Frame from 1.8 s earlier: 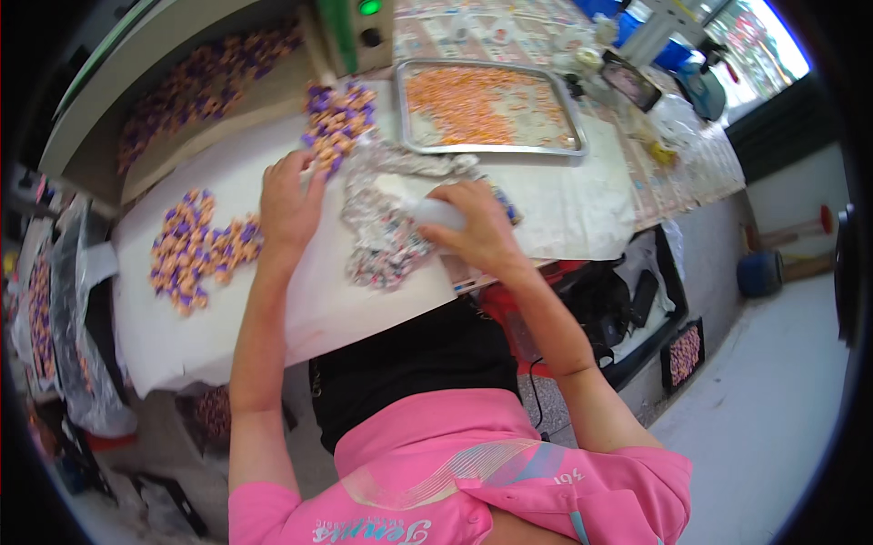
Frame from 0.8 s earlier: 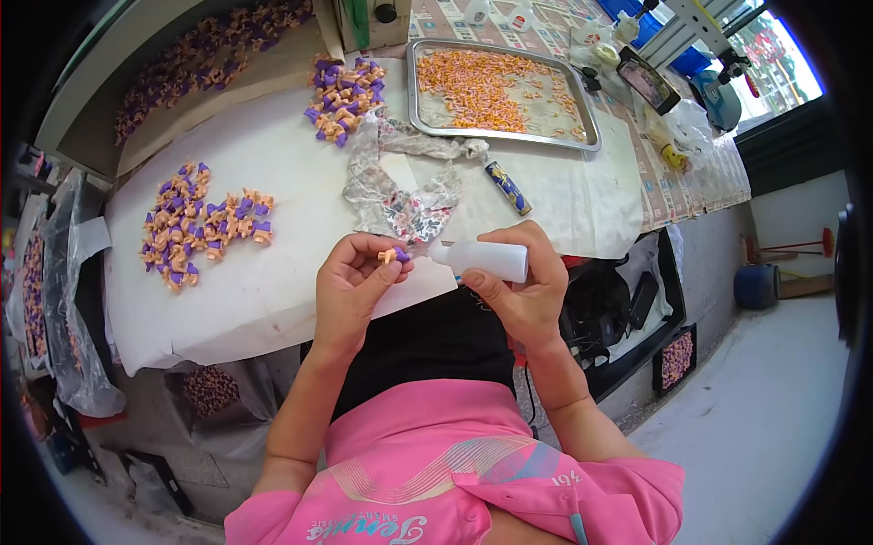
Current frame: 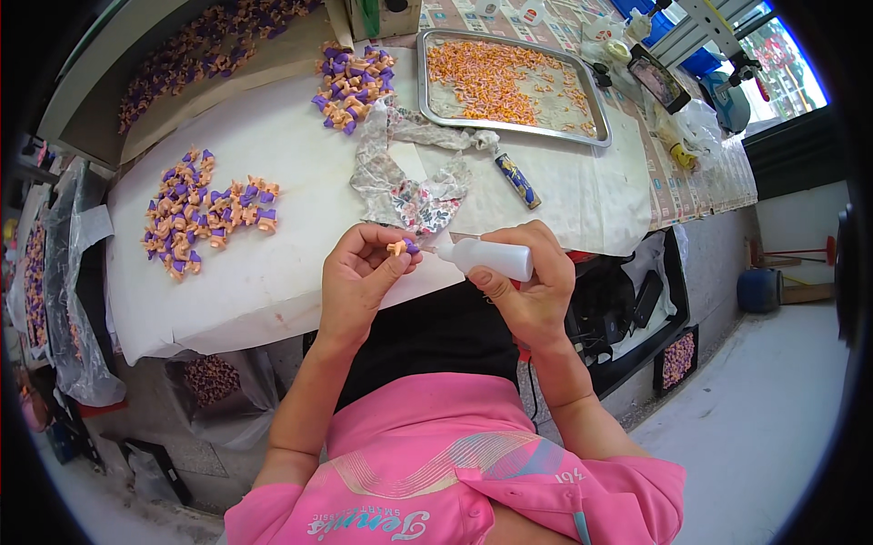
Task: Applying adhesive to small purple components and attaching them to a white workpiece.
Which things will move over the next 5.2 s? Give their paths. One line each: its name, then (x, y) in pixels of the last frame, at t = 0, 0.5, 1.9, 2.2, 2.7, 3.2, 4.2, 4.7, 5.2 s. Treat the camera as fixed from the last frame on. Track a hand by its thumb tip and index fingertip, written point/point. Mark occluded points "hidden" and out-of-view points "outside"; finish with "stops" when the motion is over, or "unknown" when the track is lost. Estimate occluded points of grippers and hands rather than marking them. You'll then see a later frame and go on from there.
white plastic glue bottle: (490, 259) (497, 244) (442, 169) stops
purple and peach toy figurine: (402, 248) (402, 249) (398, 269) (386, 261) (399, 272) (412, 282) (405, 289) (405, 292) hidden
right hand: (467, 271)/(487, 242) (477, 256)/(497, 230) (479, 90)/(477, 86) (464, 130)/(468, 129) (424, 282)/(415, 270) (432, 287)/(432, 272) (417, 298)/(417, 272) (419, 297)/(418, 277) (466, 206)/(469, 189)

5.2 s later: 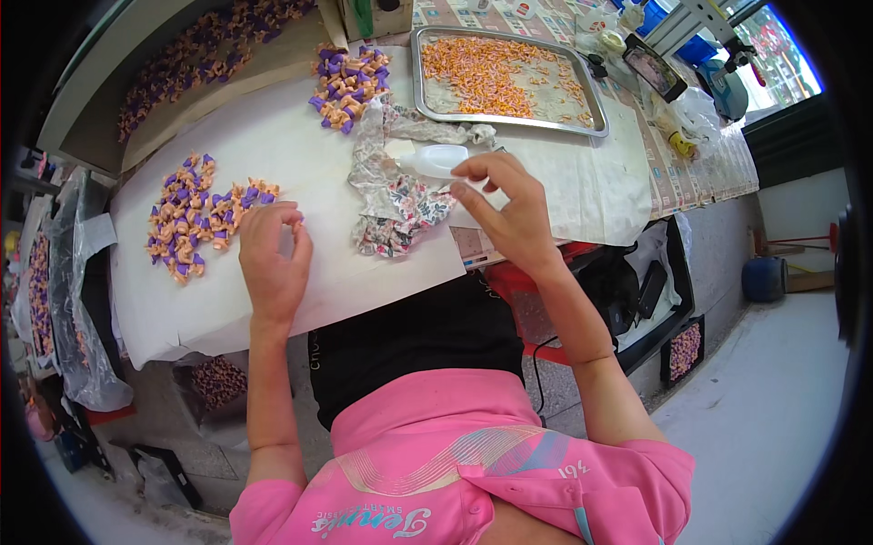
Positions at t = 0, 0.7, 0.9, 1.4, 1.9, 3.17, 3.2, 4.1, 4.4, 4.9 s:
white plastic glue bottle: (438, 161) (458, 177) (468, 186) (503, 206) (474, 238) (484, 225) (483, 218) (432, 157) stops
purple and peach toy figurine: hidden hidden hidden (372, 179) (381, 240) (385, 243) (386, 242) (402, 244) (402, 244) (371, 251)
left hand: (296, 229)/(295, 220) (340, 118)/(346, 98) (353, 122)/(358, 106) (379, 186)/(374, 168) (389, 248)/(383, 227) (394, 252)/(386, 231) (394, 252)/(386, 231) (411, 255)/(401, 231) (411, 255)/(403, 229) (381, 261)/(372, 237)
right hand: (460, 190)/(462, 174) (457, 184)/(471, 156) (477, 198)/(492, 171) (513, 213)/(527, 185) (443, 255)/(465, 221) (458, 240)/(479, 210) (462, 234)/(482, 206) (477, 82)/(474, 76) (467, 73)/(464, 70) (460, 86)/(459, 84)

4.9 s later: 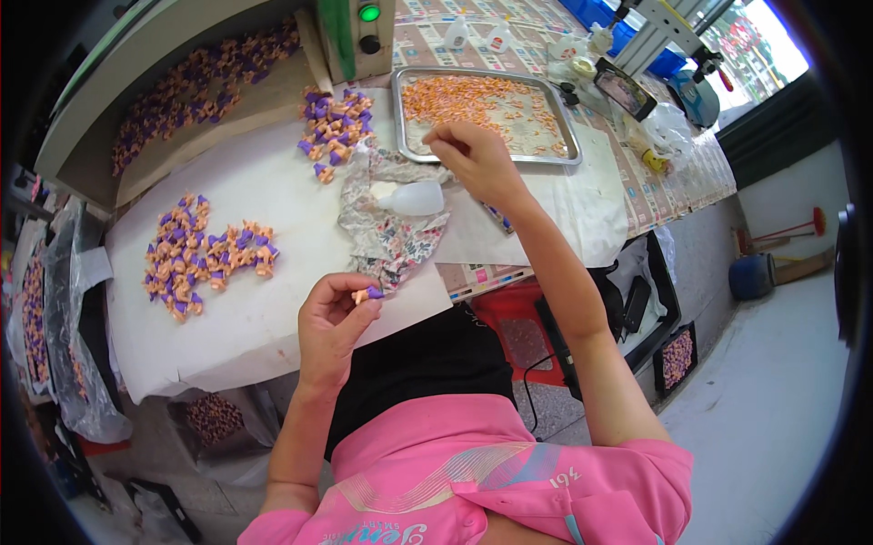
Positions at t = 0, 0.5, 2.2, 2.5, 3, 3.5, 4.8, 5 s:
white plastic glue bottle: (416, 199) (416, 199) (416, 199) (416, 199) (416, 199) (416, 199) (449, 273) (446, 277)
purple and peach toy figurine: (368, 294) (382, 292) (393, 302) (385, 297) (365, 294) (278, 252) (283, 257) (283, 257)
purple and peach toy figurine: (323, 172) (323, 172) (323, 172) (323, 172) (323, 172) (323, 172) (367, 266) (368, 267)
tiny orange plastic part: (426, 142) (385, 302) hidden hidden hidden hidden hidden hidden
left hand: (378, 303)/(369, 283) (380, 304)/(373, 285) (384, 312)/(385, 295) (379, 313)/(378, 292) (365, 307)/(363, 294) (283, 257)/(280, 240) (361, 281)/(355, 264) (361, 281)/(355, 266)
right hand: (437, 144)/(436, 142) (393, 308)/(389, 296) (396, 308)/(396, 297) (394, 302)/(389, 291) (388, 303)/(384, 295) (442, 200)/(441, 185) (416, 301)/(434, 266) (414, 301)/(431, 269)

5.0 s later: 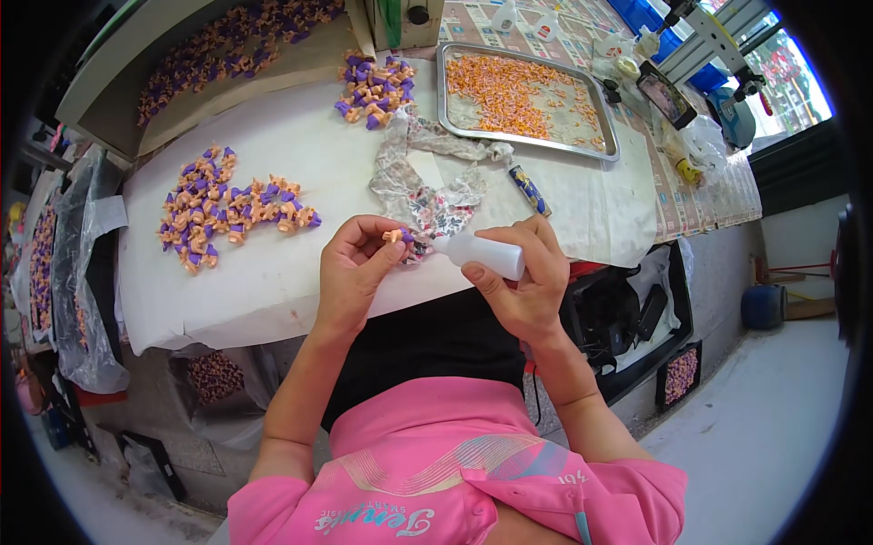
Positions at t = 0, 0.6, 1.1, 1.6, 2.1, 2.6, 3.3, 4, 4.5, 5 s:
white plastic glue bottle: (482, 255) (480, 254) (476, 224) (472, 199) (457, 173) (448, 169) stops
purple and peach toy figurine: (398, 237) (403, 238) (406, 240) (406, 240) (404, 244) (401, 245) (392, 242) (416, 257) (415, 257) (419, 264)
tiny orange plastic part: hidden hidden hidden hidden hidden hidden (420, 223) (426, 255) (418, 253) hidden
left hand: (402, 243)/(396, 227) (409, 244)/(404, 229) (412, 249)/(407, 231) (415, 245)/(411, 228) (420, 245)/(413, 228) (414, 243)/(410, 225) (389, 241)/(385, 226) (422, 259)/(418, 243) (414, 266)/(410, 243) (416, 270)/(416, 255)

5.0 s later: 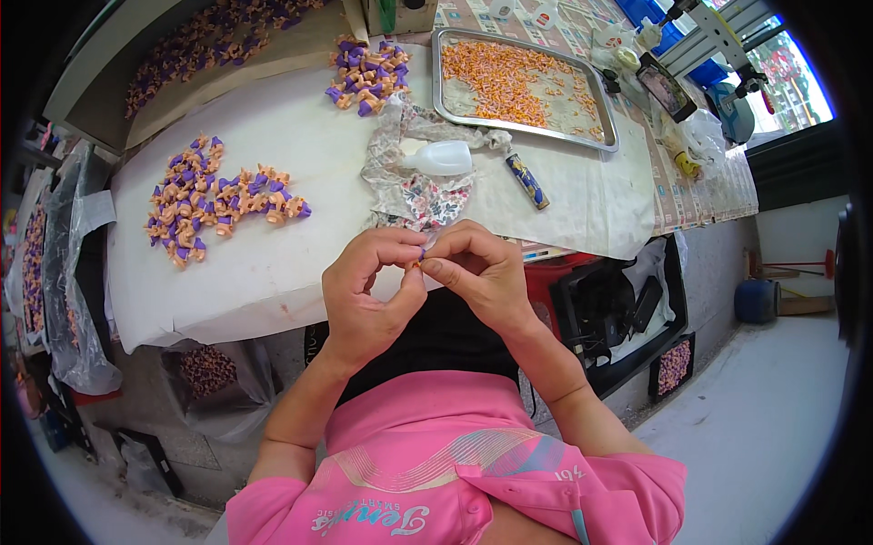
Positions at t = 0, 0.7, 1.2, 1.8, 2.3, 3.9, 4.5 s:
white plastic glue bottle: (442, 158) (442, 158) (442, 158) (446, 160) (457, 170) (487, 242) (492, 243)
purple and peach toy figurine: (416, 259) (416, 262) (318, 218) (314, 169) stops
purple and peach toy figurine: hidden hidden hidden hidden (375, 97) hidden (417, 238)
left hand: (415, 269)/(416, 252) (424, 273)/(419, 255) (330, 221)/(332, 207) (333, 104)/(338, 89) (378, 101)/(383, 83) unknown
right hand: (428, 265)/(429, 256) (438, 266)/(434, 254) (456, 250)/(454, 239) (480, 149)/(483, 126) (493, 179)/(499, 146) (481, 256)/(500, 228) (490, 257)/(508, 231)

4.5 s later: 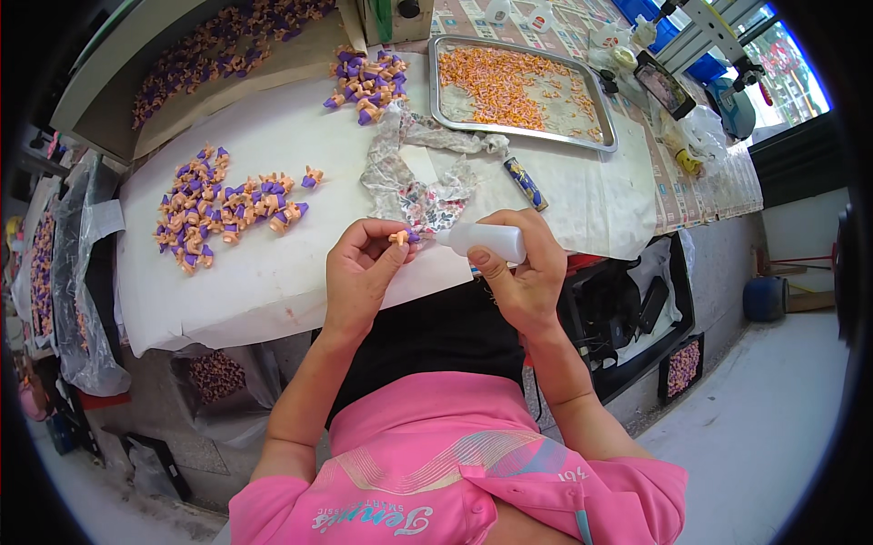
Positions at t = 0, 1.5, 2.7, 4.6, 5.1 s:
white plastic glue bottle: (484, 243) (439, 162) stops
purple and peach toy figurine: (405, 237) (406, 226) (394, 236) (413, 268) (413, 270)
tiny orange plastic part: hidden hidden (429, 211) (416, 274) hidden
left hand: (406, 242)/(403, 227) (404, 232)/(399, 215) (393, 240)/(392, 223) (414, 275)/(414, 257) (412, 278)/(410, 260)
right hand: (468, 251)/(487, 227) (512, 83)/(514, 78) (441, 208)/(434, 204) (427, 278)/(427, 267) (425, 277)/(426, 266)

